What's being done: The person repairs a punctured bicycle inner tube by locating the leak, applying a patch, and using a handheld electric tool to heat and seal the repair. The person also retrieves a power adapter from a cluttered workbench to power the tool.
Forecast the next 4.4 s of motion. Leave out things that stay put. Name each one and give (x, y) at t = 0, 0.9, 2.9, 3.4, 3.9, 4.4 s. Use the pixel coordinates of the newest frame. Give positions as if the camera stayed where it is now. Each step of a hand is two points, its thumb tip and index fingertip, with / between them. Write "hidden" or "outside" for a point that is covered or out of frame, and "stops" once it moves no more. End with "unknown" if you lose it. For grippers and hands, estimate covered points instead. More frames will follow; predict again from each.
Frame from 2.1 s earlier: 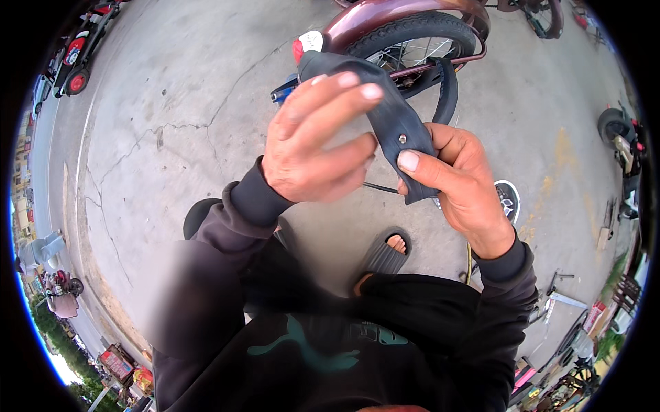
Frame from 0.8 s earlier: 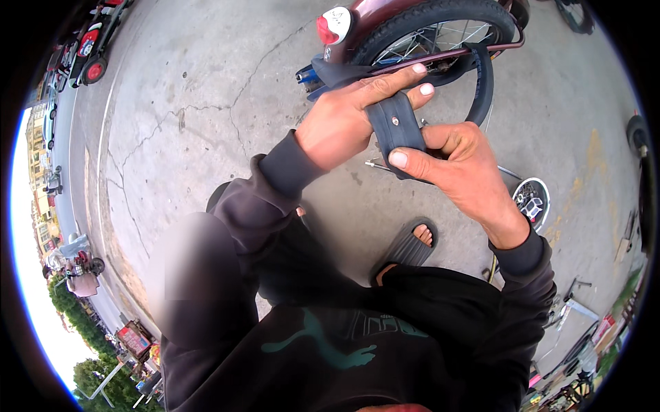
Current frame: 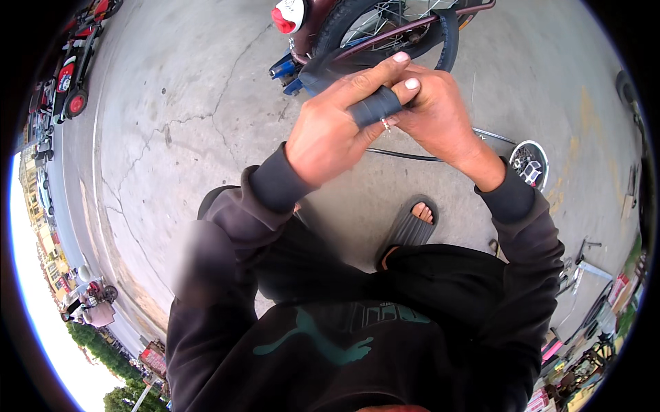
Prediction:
black rubber inner tube: (373, 107) (389, 124) (440, 66) (392, 123) (378, 115) (388, 116)
red electric rotary grinder: hidden (428, 259) hidden (452, 150) (436, 168) (444, 152)
left hand: (381, 116)/(419, 84) (390, 120)/(413, 114) (395, 120)/(408, 114) (378, 128)/(424, 107) (364, 115)/(410, 96) (377, 120)/(414, 96)
right hand: (378, 111)/(386, 100) (430, 269)/(444, 270) outside/(563, 2) (496, 134)/(444, 127) (462, 152)/(436, 158) (428, 165)/(466, 127)

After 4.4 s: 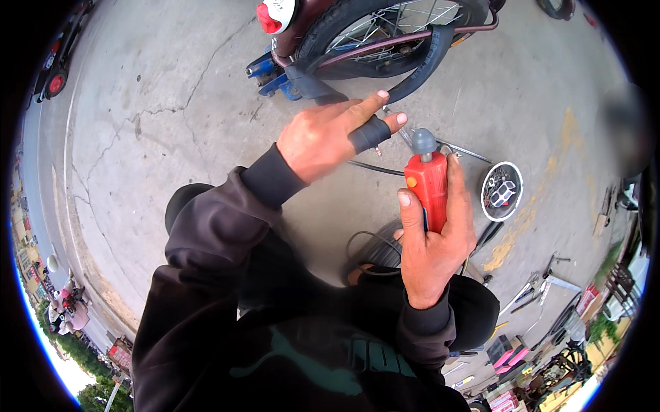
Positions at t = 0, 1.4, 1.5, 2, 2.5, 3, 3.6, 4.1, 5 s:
red electric rotary grinder: (427, 185) (396, 180) (401, 179) (391, 184) (404, 184) (390, 190) (393, 190) (401, 189) (403, 193)
right hand: (407, 193)/(451, 157) (384, 192)/(419, 151) (388, 189)/(424, 149) (387, 190)/(422, 152) (389, 188)/(427, 153) (379, 197)/(412, 157) (386, 195)/(422, 158) (389, 199)/(423, 163) (379, 202)/(415, 169)

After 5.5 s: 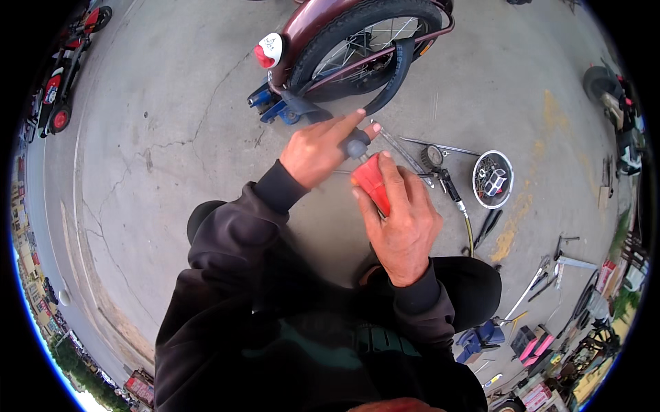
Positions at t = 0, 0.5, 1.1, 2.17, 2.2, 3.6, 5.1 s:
black rubber inner tube: (352, 140) (352, 140) (351, 142) (352, 140) (352, 141) (378, 140) (352, 145)
red electric rotary grinder: (372, 180) (383, 176) (380, 177) (381, 176) (382, 177) (512, 216) (375, 179)
left hand: (339, 144)/(372, 126) (339, 141)/(377, 122) (344, 143)/(375, 121) (346, 143)/(377, 123) (345, 143)/(378, 123) (373, 139)/(410, 127) (358, 151)/(384, 133)
right hand: (366, 192)/(386, 155) (374, 186)/(399, 149) (372, 187)/(396, 149) (371, 190)/(394, 150) (373, 189)/(398, 148) (503, 202)/(505, 204) (364, 189)/(394, 151)

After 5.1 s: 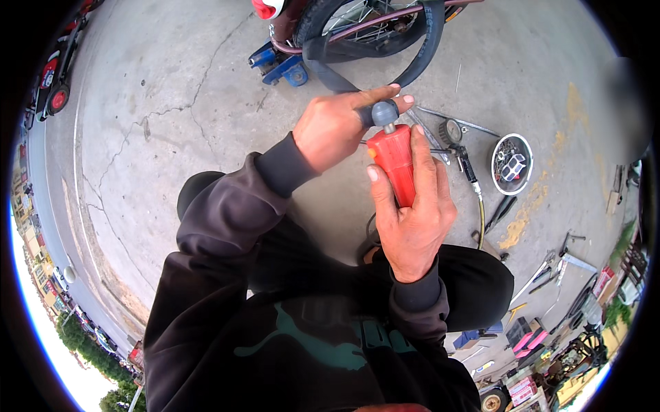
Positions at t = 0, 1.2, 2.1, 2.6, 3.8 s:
right hand: (380, 169)/(419, 128) (380, 166)/(422, 128) (383, 166)/(425, 130) stops

